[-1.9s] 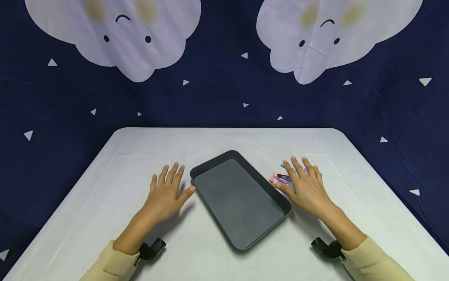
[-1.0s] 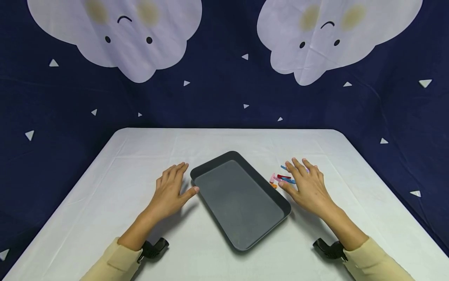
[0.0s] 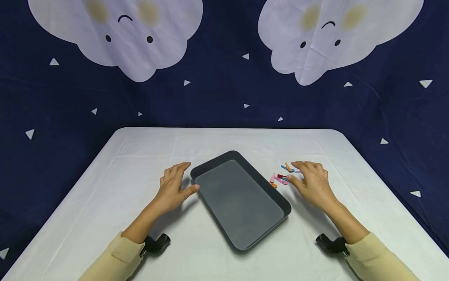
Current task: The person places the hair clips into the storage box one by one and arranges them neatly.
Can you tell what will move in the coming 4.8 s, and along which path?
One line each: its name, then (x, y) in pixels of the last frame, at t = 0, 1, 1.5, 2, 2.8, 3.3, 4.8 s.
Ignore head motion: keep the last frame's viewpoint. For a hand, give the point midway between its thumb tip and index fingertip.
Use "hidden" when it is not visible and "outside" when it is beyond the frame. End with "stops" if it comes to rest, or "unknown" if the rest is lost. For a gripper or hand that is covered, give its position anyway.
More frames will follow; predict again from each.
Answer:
dark gray rectangular tray: (241, 201) (241, 201) (241, 201) (241, 201) (241, 201) (242, 202) (245, 209)
left hand: (195, 175) (199, 176) (200, 176) (201, 176) (201, 177) (203, 177) (203, 184)

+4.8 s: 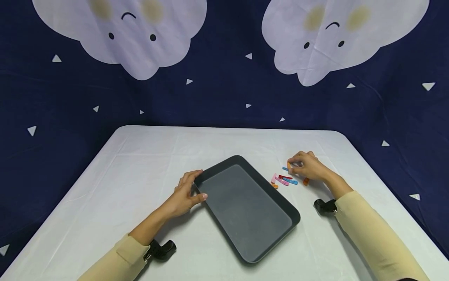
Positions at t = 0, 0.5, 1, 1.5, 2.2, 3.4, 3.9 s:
orange hair clip: (290, 166) (285, 162) (270, 160) (252, 166) (232, 179) (218, 196) (215, 201)
right hand: (290, 166) (285, 161) (271, 160) (251, 167) (232, 180) (216, 196) (213, 202)

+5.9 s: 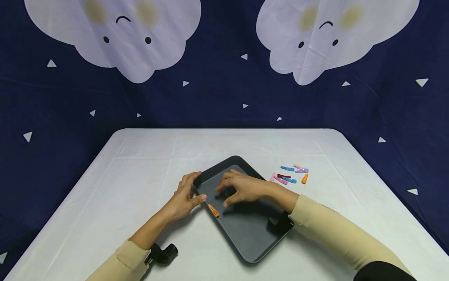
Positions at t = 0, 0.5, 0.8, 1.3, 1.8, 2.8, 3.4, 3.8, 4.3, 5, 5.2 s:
light pink hair clip: (272, 178) hidden hidden hidden hidden (273, 178) (273, 178) (273, 176) (272, 170) (269, 161) (265, 158)
right hand: (220, 199) (237, 182) (249, 177) (265, 170) (272, 172) (274, 177) (274, 178) (273, 177) (273, 169) (269, 161) (266, 159)

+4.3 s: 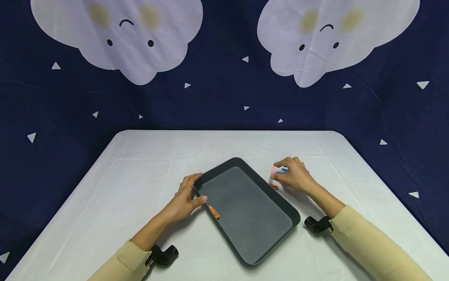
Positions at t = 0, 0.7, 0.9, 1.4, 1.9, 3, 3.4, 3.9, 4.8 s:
light pink hair clip: (273, 172) (269, 162) (266, 160) (254, 161) (243, 166) (225, 184) (222, 191) (220, 199) (219, 207)
right hand: (274, 171) (270, 162) (267, 161) (255, 162) (243, 166) (225, 185) (222, 191) (220, 200) (218, 208)

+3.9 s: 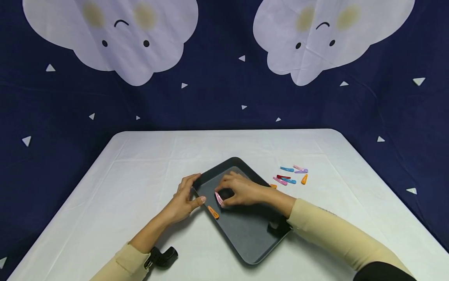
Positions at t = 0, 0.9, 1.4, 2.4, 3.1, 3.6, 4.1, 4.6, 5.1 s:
light pink hair clip: (219, 199) (218, 207) stops
right hand: (219, 200) (217, 208) (217, 210) (216, 210) (217, 204) (224, 192) (235, 179) (251, 171) (267, 170)

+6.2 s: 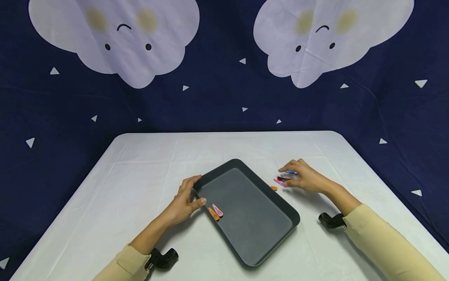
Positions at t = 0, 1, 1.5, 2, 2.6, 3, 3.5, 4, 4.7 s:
bright pink hair clip: (281, 183) (281, 183) (279, 180) (277, 180) (276, 179) (276, 172) (271, 168) (263, 167) (249, 172)
right hand: (282, 179) (284, 181) (279, 180) (278, 179) (277, 177) (275, 172) (271, 168) (262, 167) (248, 172)

